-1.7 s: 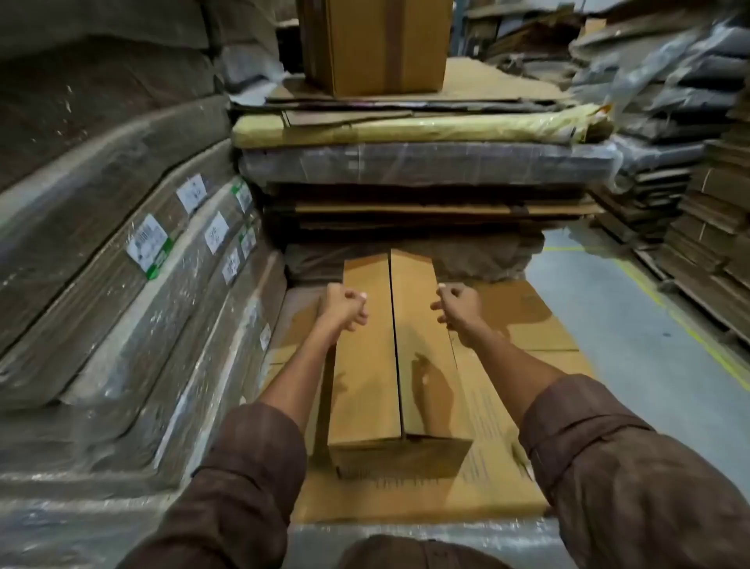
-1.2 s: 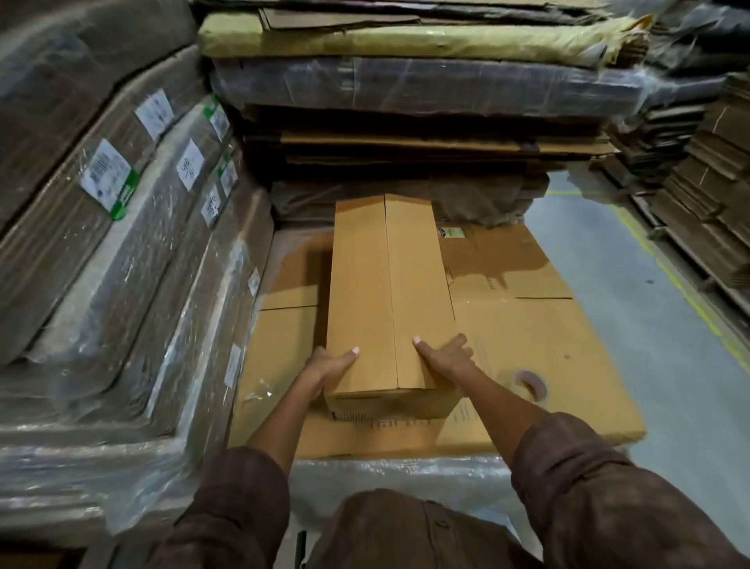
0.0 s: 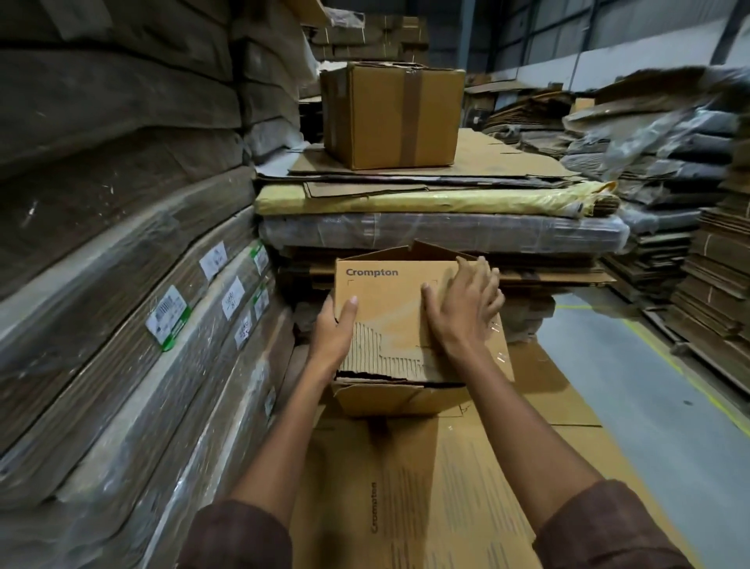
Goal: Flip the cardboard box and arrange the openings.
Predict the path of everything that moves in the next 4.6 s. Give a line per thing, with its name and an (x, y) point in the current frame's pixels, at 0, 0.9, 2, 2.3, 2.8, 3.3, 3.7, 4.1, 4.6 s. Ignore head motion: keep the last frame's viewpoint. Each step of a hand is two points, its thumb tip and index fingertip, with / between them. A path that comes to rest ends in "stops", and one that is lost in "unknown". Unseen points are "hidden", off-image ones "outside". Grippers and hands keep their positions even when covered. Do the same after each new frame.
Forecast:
long Crompton cardboard box: (412, 334) (408, 323) (387, 396) (385, 401) (377, 405) (375, 405) (380, 400) (386, 407) (419, 400)
left hand: (355, 297)/(351, 288) (343, 291)/(353, 297) (328, 312)/(344, 300) (325, 314)/(327, 281) (325, 316)/(325, 284) (326, 314)/(331, 288) (337, 306)/(320, 259) (319, 297)/(287, 281) (361, 310)/(301, 283)
right hand: (428, 284)/(460, 264) (425, 295)/(493, 281) (326, 339)/(353, 285) (305, 370)/(336, 288) (327, 349)/(328, 281) (327, 350)/(323, 340) (349, 327)/(381, 283) (445, 317)/(515, 304) (426, 293)/(453, 275)

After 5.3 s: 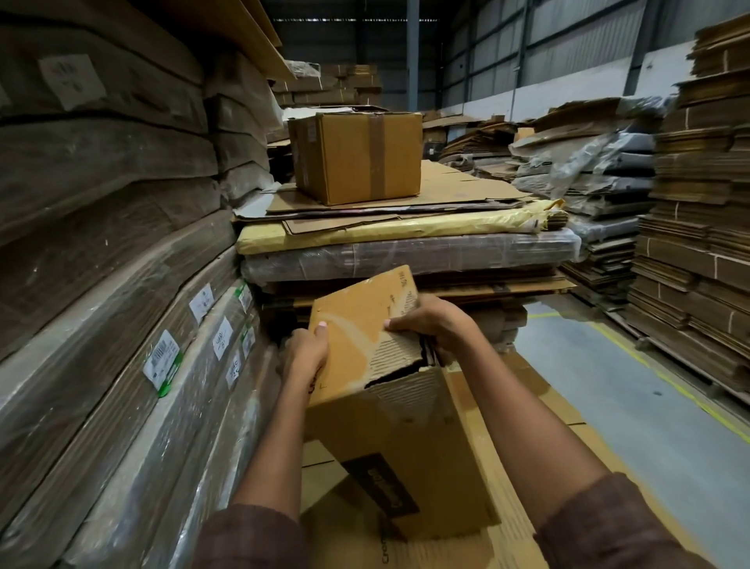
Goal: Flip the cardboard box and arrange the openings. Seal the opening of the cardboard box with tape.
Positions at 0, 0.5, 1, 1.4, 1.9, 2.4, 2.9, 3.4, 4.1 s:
long Crompton cardboard box: (396, 405) (371, 405) (330, 372) (403, 455) (408, 451) (397, 452) stops
roll of clear tape: hidden hidden hidden hidden hidden (574, 539) (574, 539) (573, 538) (489, 441)
left hand: (318, 319)/(308, 342) (275, 362)/(270, 381) (273, 408)/(292, 415) (407, 453)/(369, 446) (384, 423)/(352, 440) (384, 519)/(335, 476) (429, 463)/(432, 444) (491, 462)/(506, 461) (450, 403)/(451, 429)
right hand: (386, 330)/(398, 324) (338, 337)/(348, 317) (343, 343)/(330, 299) (405, 438)/(386, 441) (434, 447)/(459, 430) (460, 520)/(478, 481) (505, 493)/(512, 492) (575, 560)/(565, 553) (493, 430)/(494, 428)

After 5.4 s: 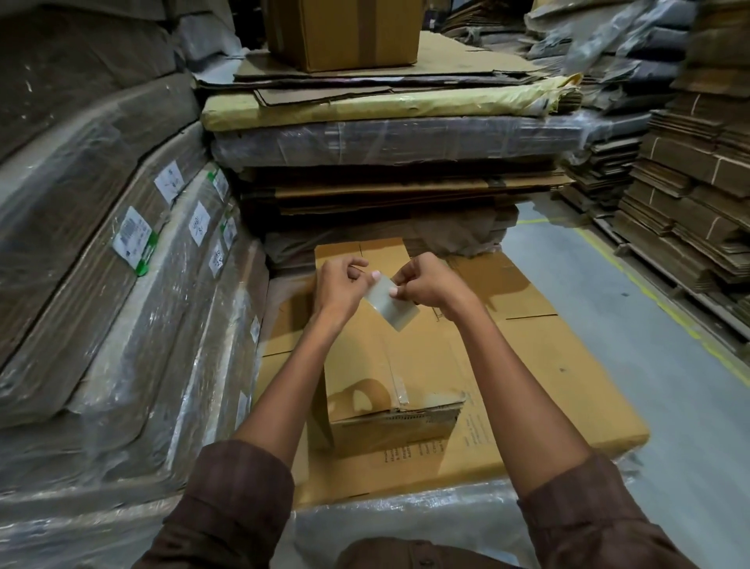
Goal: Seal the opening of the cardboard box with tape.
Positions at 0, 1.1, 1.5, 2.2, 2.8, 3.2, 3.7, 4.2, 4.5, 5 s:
roll of clear tape: (391, 300) (439, 284) (422, 280) (420, 287) (414, 286) (408, 290) (404, 291) (395, 278) (408, 305) (420, 321)
left hand: (375, 270)/(365, 261) (417, 256)/(422, 259) (397, 256)/(405, 256) (399, 256)/(404, 260) (390, 258)/(393, 258) (399, 266)/(394, 269) (391, 259)/(384, 253) (382, 247)/(378, 250) (385, 253)/(379, 255) (365, 272)/(359, 277)
right hand: (389, 292)/(391, 286) (440, 270)/(441, 267) (428, 284)/(422, 271) (424, 284)/(418, 272) (412, 306)/(422, 295) (407, 304)/(416, 294) (391, 291)/(403, 290) (393, 277)/(399, 274) (401, 297)/(407, 298) (412, 300)/(419, 314)

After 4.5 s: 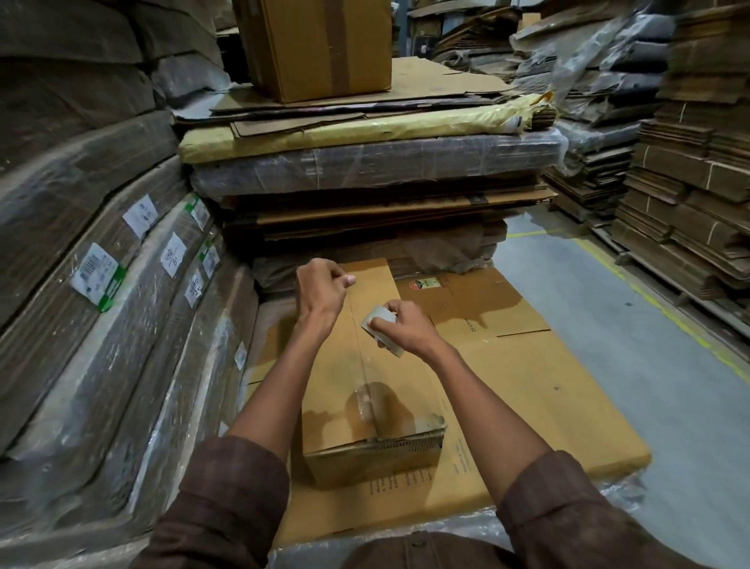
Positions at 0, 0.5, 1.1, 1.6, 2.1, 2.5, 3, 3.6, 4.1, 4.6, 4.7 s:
roll of clear tape: (382, 328) (391, 345) (452, 406) (481, 424) (483, 425) (503, 495) (502, 558) (488, 563) stops
left hand: (353, 277)/(347, 279) (334, 297)/(328, 302) (370, 367)/(364, 367) (395, 422)/(386, 428) (393, 435)/(388, 434) (436, 424)/(437, 422) (458, 468)/(472, 468) (448, 486)/(460, 465) (439, 495)/(466, 462) (482, 543)/(473, 533) (479, 545)/(473, 540)
right hand: (372, 321)/(379, 322) (381, 324)/(388, 339) (423, 387)/(444, 395) (453, 418)/(469, 421) (451, 420)/(471, 417) (499, 494)/(502, 497) (486, 543)/(498, 553) (469, 541)/(485, 542) (471, 541)/(487, 548) (474, 543)/(488, 558) (479, 523)/(496, 549)

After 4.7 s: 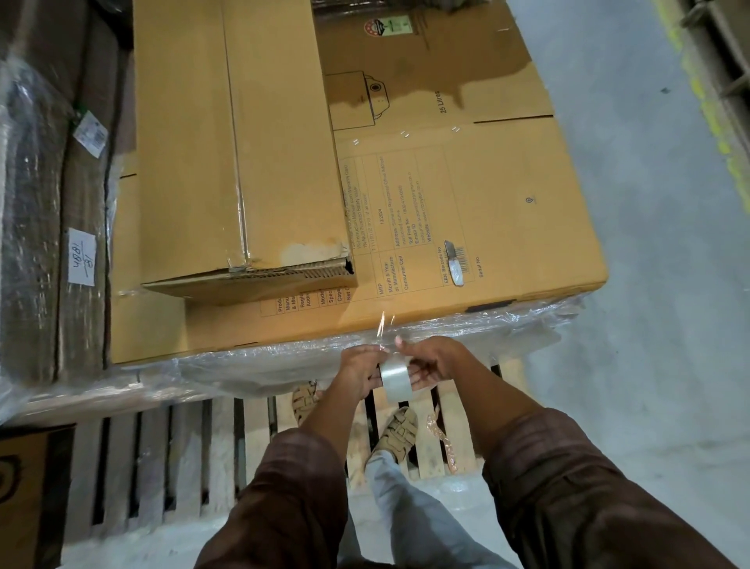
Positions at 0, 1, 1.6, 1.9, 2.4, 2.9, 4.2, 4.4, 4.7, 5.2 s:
roll of clear tape: (396, 378) (391, 378) (389, 378) (390, 378) (387, 382) (387, 384) (377, 390) (395, 415) (448, 356) (451, 246)
small metal knife: (454, 264) (449, 253) (417, 327) (409, 340) (399, 349) (420, 351) (428, 272) stops
strip of clear tape: hidden hidden hidden hidden hidden (382, 329) (379, 325) (377, 325) (379, 326) (380, 314)
left hand: (390, 360)/(386, 355) (383, 357)/(379, 358) (377, 358)/(373, 360) (378, 358)/(370, 357) (377, 355)/(372, 357) (375, 362)/(372, 360) (381, 356)/(376, 355) (375, 349)/(363, 347) (385, 354)/(372, 352) (383, 333)/(375, 341)
right hand: (393, 343)/(406, 364) (449, 275)/(454, 261) (440, 336)/(423, 321) (436, 348)/(415, 338) (430, 354)/(404, 341) (445, 360)/(433, 351) (386, 384)/(395, 385) (397, 396)/(413, 412) (430, 348)/(446, 335) (428, 261)/(453, 244)

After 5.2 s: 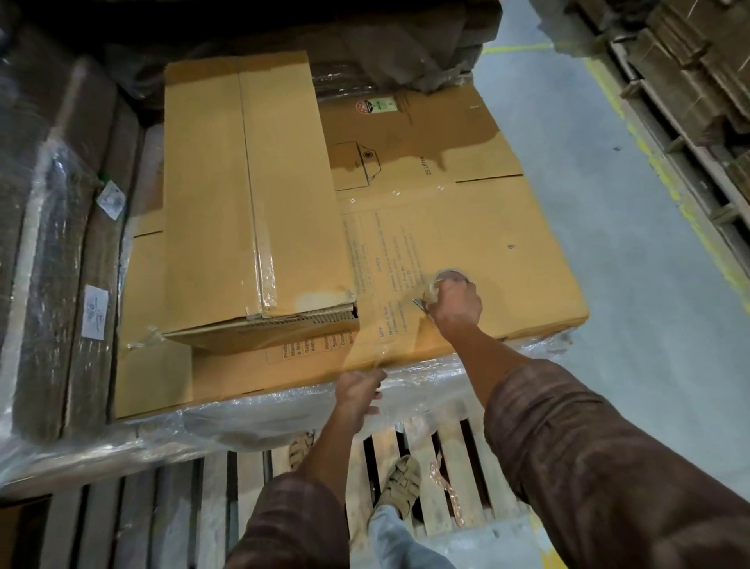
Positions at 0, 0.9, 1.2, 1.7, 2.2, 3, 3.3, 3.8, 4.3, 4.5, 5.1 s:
strip of clear tape: (382, 355) (393, 335) (404, 276) (331, 204) (271, 251) (315, 309) (319, 306) (320, 312) stops
left hand: (386, 373)/(379, 383) (392, 348)/(390, 353) (406, 300)/(398, 309) (321, 227)/(297, 224) (257, 268)/(254, 264) (291, 302)/(281, 317) (298, 304)/(281, 320) (300, 306)/(278, 319) (285, 309)/(276, 319) (285, 310)/(275, 311) (286, 313)/(258, 316)
right hand: (424, 304)/(446, 287) (395, 330)/(404, 337) (417, 267)/(411, 272) (373, 171)/(352, 197) (278, 233)/(297, 226) (340, 294)/(347, 302) (344, 290)/(355, 304) (341, 292)/(357, 305) (340, 292)/(370, 300) (335, 291)/(380, 310) (356, 296)/(350, 302)

